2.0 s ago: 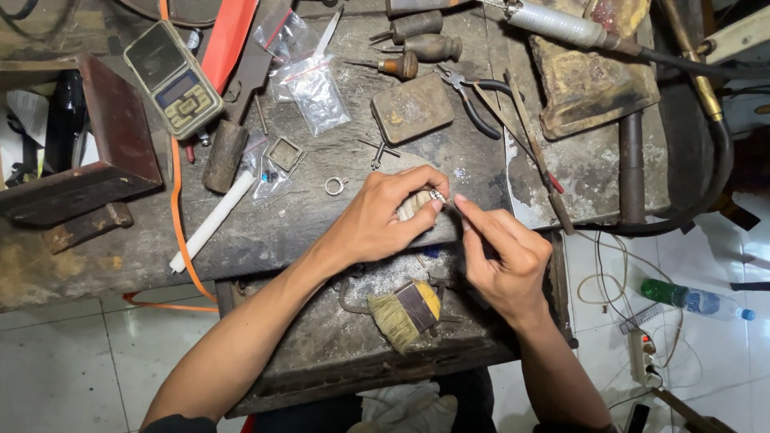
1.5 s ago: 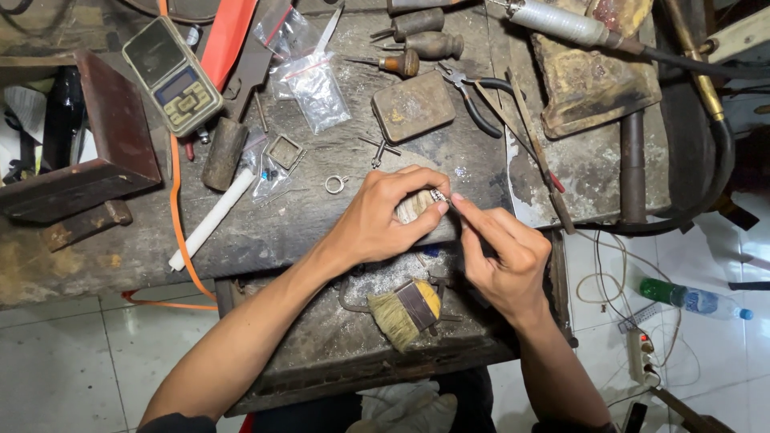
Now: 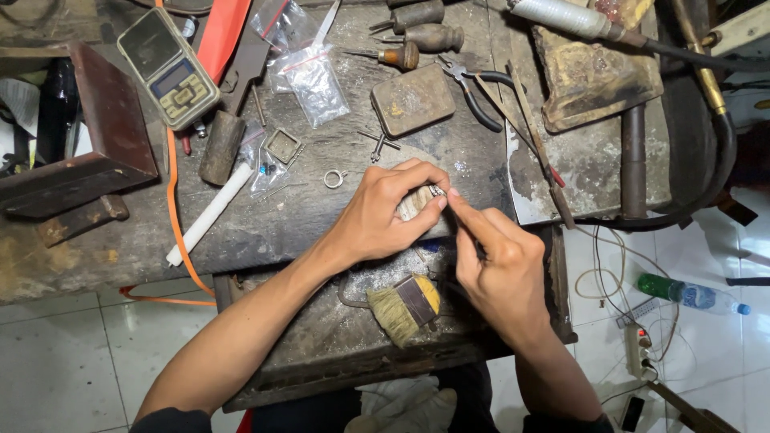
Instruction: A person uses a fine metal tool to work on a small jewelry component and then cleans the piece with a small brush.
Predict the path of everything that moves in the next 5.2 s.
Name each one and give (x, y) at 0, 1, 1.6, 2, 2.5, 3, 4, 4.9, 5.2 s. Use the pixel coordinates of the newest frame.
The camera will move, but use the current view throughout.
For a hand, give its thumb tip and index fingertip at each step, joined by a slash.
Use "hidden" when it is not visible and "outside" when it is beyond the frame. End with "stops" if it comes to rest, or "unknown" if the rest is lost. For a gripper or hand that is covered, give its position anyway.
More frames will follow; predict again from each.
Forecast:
right hand: (467, 221)/(447, 202) (467, 220)/(445, 208) (470, 224)/(447, 207) (481, 145)/(457, 128) (471, 138)/(446, 121) (491, 196)/(474, 182) (493, 199)/(479, 185) (469, 218)/(448, 199) (468, 217)/(449, 201)

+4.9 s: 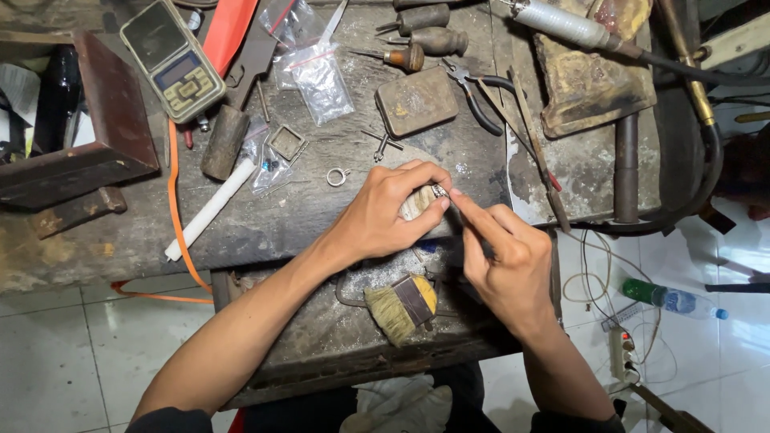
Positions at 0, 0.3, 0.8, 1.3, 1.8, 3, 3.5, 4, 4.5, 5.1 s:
thin needle tool with red grip: hidden hidden hidden hidden hidden hidden (454, 200) (491, 183) hidden hidden
right hand: (472, 219)/(453, 200) (471, 219)/(453, 202) (470, 219)/(450, 202) (473, 222)/(448, 204) (470, 223)/(448, 201) (474, 223)/(455, 208) (476, 220)/(456, 199) (507, 204)/(494, 185) (470, 155)/(454, 140) (494, 171)/(476, 154)

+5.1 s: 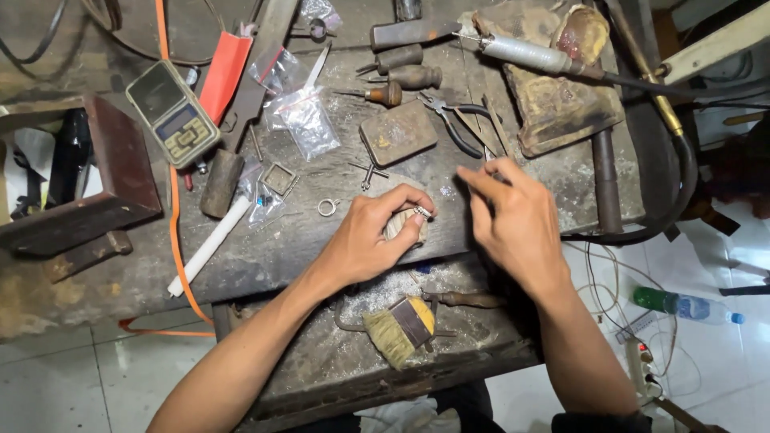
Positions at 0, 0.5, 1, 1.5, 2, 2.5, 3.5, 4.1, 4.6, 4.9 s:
thin needle tool with red grip: hidden hidden hidden (463, 201) (464, 201) (455, 206) (434, 220) stops
right hand: (476, 193)/(457, 178) (476, 215)/(460, 206) (471, 209)/(458, 201) (475, 208)/(463, 201) (477, 205)/(467, 198) (463, 230)/(450, 224) (454, 229)/(437, 223) (450, 229)/(431, 225) stops

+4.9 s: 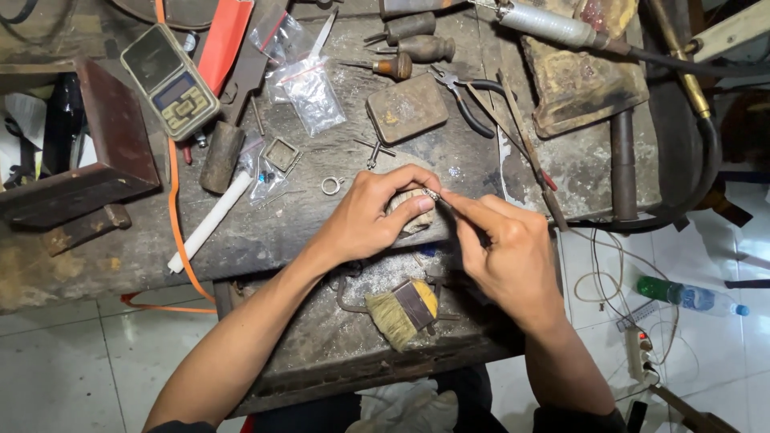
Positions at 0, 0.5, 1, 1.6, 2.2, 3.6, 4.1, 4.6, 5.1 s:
thin needle tool with red grip: (442, 202) hidden hidden (447, 199) hidden (493, 178) stops
graver with orange-brown wooden handle: (389, 67) (389, 67) (389, 67) (389, 67) (389, 67) (470, 220) (471, 217) (470, 217) (466, 208)
left hand: (433, 198)/(440, 187) (432, 198)/(439, 189) (430, 198)/(440, 189) (418, 187)/(442, 185) (417, 194)/(440, 187) (419, 196)/(433, 183) (422, 190)/(432, 180) stops
right hand: (459, 213)/(439, 204) (455, 218)/(439, 209) (470, 203)/(459, 191) (476, 205)/(459, 205) (467, 157)/(478, 164) (447, 203)/(435, 199) stops

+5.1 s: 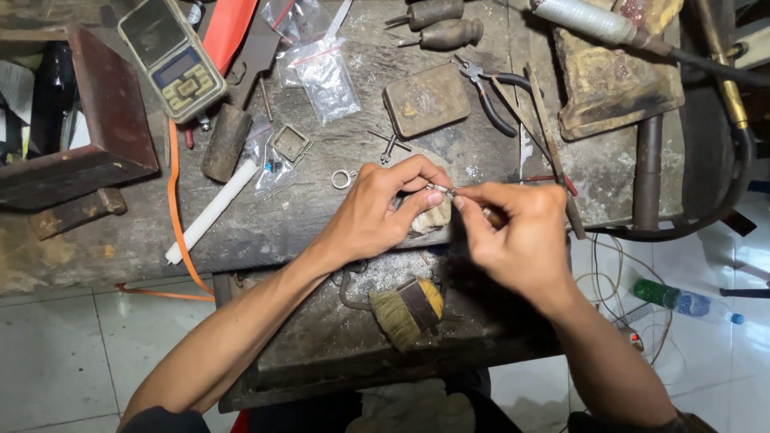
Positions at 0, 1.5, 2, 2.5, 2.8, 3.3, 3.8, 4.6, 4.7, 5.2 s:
graver with orange-brown wooden handle: (485, 212) (487, 204) (490, 203) (458, 198) (474, 209) (502, 228) (483, 225) (476, 223) stops
left hand: (442, 192)/(452, 182) (444, 192)/(450, 184) (445, 193)/(448, 185) (441, 195)/(446, 187) (437, 193)/(446, 186) (440, 194)/(450, 184) (436, 193)/(450, 176) (436, 185)/(448, 175) (429, 183)/(445, 169) (427, 179)/(453, 154)
right hand: (464, 200)/(453, 198) (461, 196)/(454, 197) (462, 195)/(456, 201) (458, 203)/(458, 215) (459, 210)/(468, 222) (480, 217)/(467, 205) (468, 215)/(459, 194) (458, 204)/(444, 189) (458, 204)/(443, 191) (453, 210)/(439, 195)

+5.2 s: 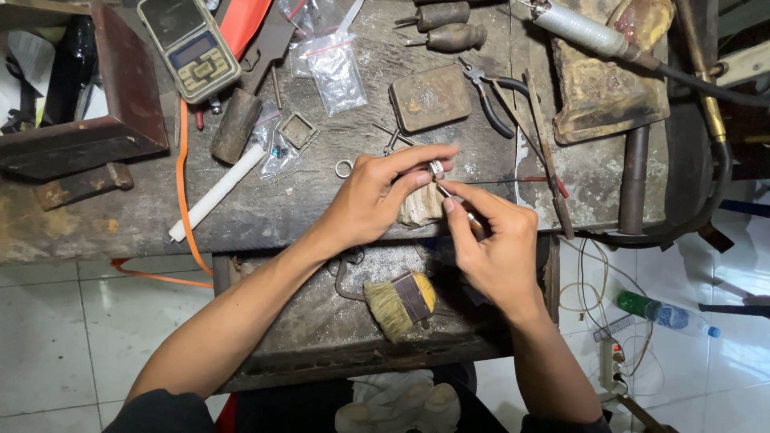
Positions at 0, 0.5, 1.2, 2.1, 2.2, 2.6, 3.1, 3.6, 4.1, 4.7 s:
silver ring with patterned band: (436, 168) (424, 165) (437, 182) stops
left hand: (429, 172)/(455, 149) (427, 179)/(443, 144) (425, 186)/(437, 178) (424, 186)/(430, 183) (424, 187)/(430, 182) (425, 187)/(430, 183) (426, 188)/(428, 188) stops
right hand: (453, 202)/(439, 187) (449, 208)/(435, 194) (451, 199)/(437, 195) (451, 198)/(438, 198) (451, 198)/(438, 198) (450, 198)/(443, 199) (449, 198)/(444, 205) (450, 207)/(453, 217) stops

